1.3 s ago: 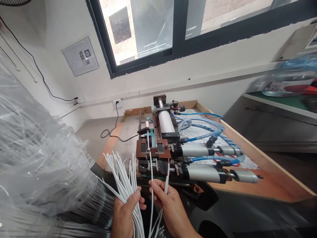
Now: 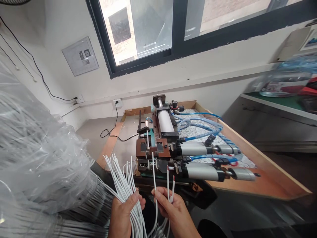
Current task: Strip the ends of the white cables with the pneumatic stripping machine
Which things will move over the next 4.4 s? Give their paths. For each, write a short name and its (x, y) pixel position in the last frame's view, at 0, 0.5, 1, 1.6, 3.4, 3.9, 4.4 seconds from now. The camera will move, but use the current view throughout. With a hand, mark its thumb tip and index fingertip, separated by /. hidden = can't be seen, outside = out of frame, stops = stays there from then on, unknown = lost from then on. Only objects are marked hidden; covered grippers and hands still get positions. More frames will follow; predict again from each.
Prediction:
large bundle of white cables: (129, 194) (126, 193) (125, 192) (135, 221) (129, 180) (125, 173) (133, 169)
small bunch of white cables: (165, 193) (163, 188) (159, 214) outside hidden hidden hidden
left hand: (138, 192)/(136, 190) (135, 189)/(132, 188) (136, 189)/(134, 185) (150, 221)/(148, 209) (142, 183)/(137, 171) (139, 177)/(134, 165) (149, 175)/(143, 160)
right hand: (155, 189)/(152, 193) (153, 182)/(150, 186) (152, 218)/(152, 229) (157, 236)/outside unknown

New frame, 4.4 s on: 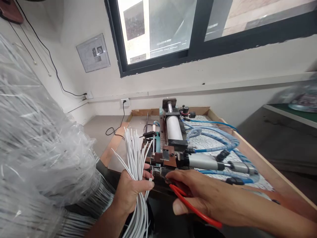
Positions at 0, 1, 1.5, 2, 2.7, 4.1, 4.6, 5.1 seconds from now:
large bundle of white cables: (138, 175) (139, 175) (135, 180) (131, 195) (131, 199) (133, 185) (131, 184) (131, 183)
small bunch of white cables: hidden hidden hidden hidden (163, 209) (156, 189) (161, 190) (159, 189)
red-handled scissors: (188, 201) (180, 194) hidden hidden hidden hidden hidden hidden
left hand: (153, 184)/(148, 166) (154, 182)/(150, 165) (150, 186)/(145, 170) (145, 193)/(142, 182) (141, 194)/(138, 190) (143, 179)/(140, 175) (138, 173)/(136, 173) (139, 173)/(136, 172)
right hand: (177, 205)/(171, 187) (164, 190)/(175, 193) unknown

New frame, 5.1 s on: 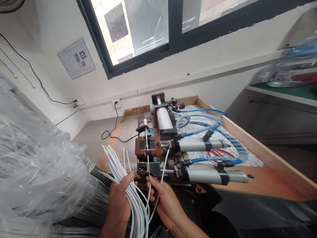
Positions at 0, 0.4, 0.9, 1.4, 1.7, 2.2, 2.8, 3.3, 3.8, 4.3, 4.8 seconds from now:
large bundle of white cables: (126, 185) (132, 187) (129, 185) (130, 186) (129, 186) (126, 187) (134, 200) (142, 209) (129, 200) stops
small bunch of white cables: (156, 186) (158, 187) (160, 188) (157, 188) (158, 188) (161, 189) (156, 190) (158, 187) (167, 212) stops
left hand: (133, 173)/(131, 173) (139, 178)/(140, 176) (137, 176)/(137, 173) (138, 179)/(137, 175) (139, 181)/(136, 175) (133, 179)/(131, 171) (144, 204)/(147, 198) (152, 221)/(155, 216) (136, 196)/(137, 193) stops
right hand: (149, 175)/(147, 179) (142, 187)/(139, 189) (150, 179)/(148, 187) (145, 182)/(142, 189) (147, 185)/(144, 190) (153, 181)/(149, 187) (149, 178)/(145, 189) (145, 180)/(142, 186) (154, 204)/(155, 218) (153, 203)/(158, 221) (153, 202)/(161, 220)

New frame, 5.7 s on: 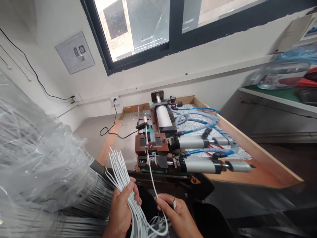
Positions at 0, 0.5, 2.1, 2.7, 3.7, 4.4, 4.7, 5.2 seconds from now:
large bundle of white cables: (126, 189) (129, 187) (123, 190) (131, 194) (132, 186) (136, 188) stops
small bunch of white cables: (166, 205) (169, 202) (168, 237) hidden (154, 184) (159, 179) (161, 186) (158, 183)
left hand: (133, 182)/(133, 180) (135, 180)/(135, 178) (139, 193)/(136, 189) (134, 183)/(135, 184) (141, 183)/(139, 186) (145, 186)/(143, 185) stops
right hand: (158, 197)/(158, 206) (158, 192)/(162, 207) outside (134, 223)/outside (153, 172)/(150, 176) (145, 175)/(142, 179) (151, 178)/(148, 186) (146, 177)/(143, 184)

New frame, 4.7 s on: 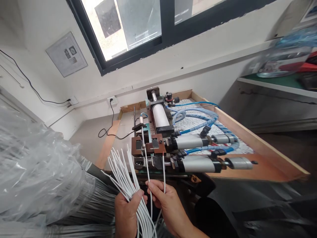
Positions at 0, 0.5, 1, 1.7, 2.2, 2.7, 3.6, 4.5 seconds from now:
large bundle of white cables: (132, 192) (133, 192) (132, 192) (131, 192) (130, 191) (131, 190) (130, 191) (125, 193)
small bunch of white cables: (158, 188) (155, 186) (162, 186) (162, 184) (159, 185) (158, 184) (159, 185) (161, 201)
left hand: (142, 189)/(141, 190) (143, 190)/(142, 190) (141, 188)/(139, 188) (141, 187)/(139, 188) (142, 189)/(143, 190) (143, 189)/(140, 187) (142, 190)/(139, 189) (133, 183)/(132, 178)
right hand: (148, 181)/(146, 189) (142, 180)/(140, 187) (149, 177)/(148, 185) (148, 176)/(149, 186) (143, 179)/(142, 186) (144, 179)/(142, 186) (143, 183)/(142, 185) (149, 201)/(147, 215)

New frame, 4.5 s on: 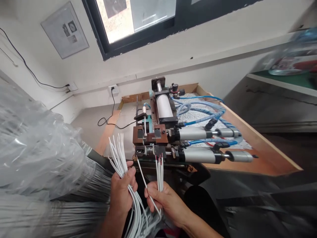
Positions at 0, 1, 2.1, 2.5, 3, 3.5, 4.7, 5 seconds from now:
large bundle of white cables: (125, 177) (129, 187) (125, 175) (120, 175) (121, 169) (124, 169) (128, 175) (127, 173)
small bunch of white cables: (160, 185) (158, 210) (145, 184) (165, 178) (162, 167) (161, 184) (160, 176) (162, 172)
left hand: (134, 168)/(132, 164) (138, 178)/(139, 182) (134, 168)/(137, 172) (131, 165)/(132, 166) (131, 163)/(130, 162) (133, 163)/(133, 163) (141, 171)/(140, 171) (137, 167)/(138, 169)
right hand: (149, 185)/(145, 197) (150, 222)/(150, 237) (137, 188)/(140, 203) (147, 177)/(145, 174) (147, 160)/(149, 168) (143, 186)/(147, 192) (147, 167)/(142, 164) (148, 163)/(144, 169)

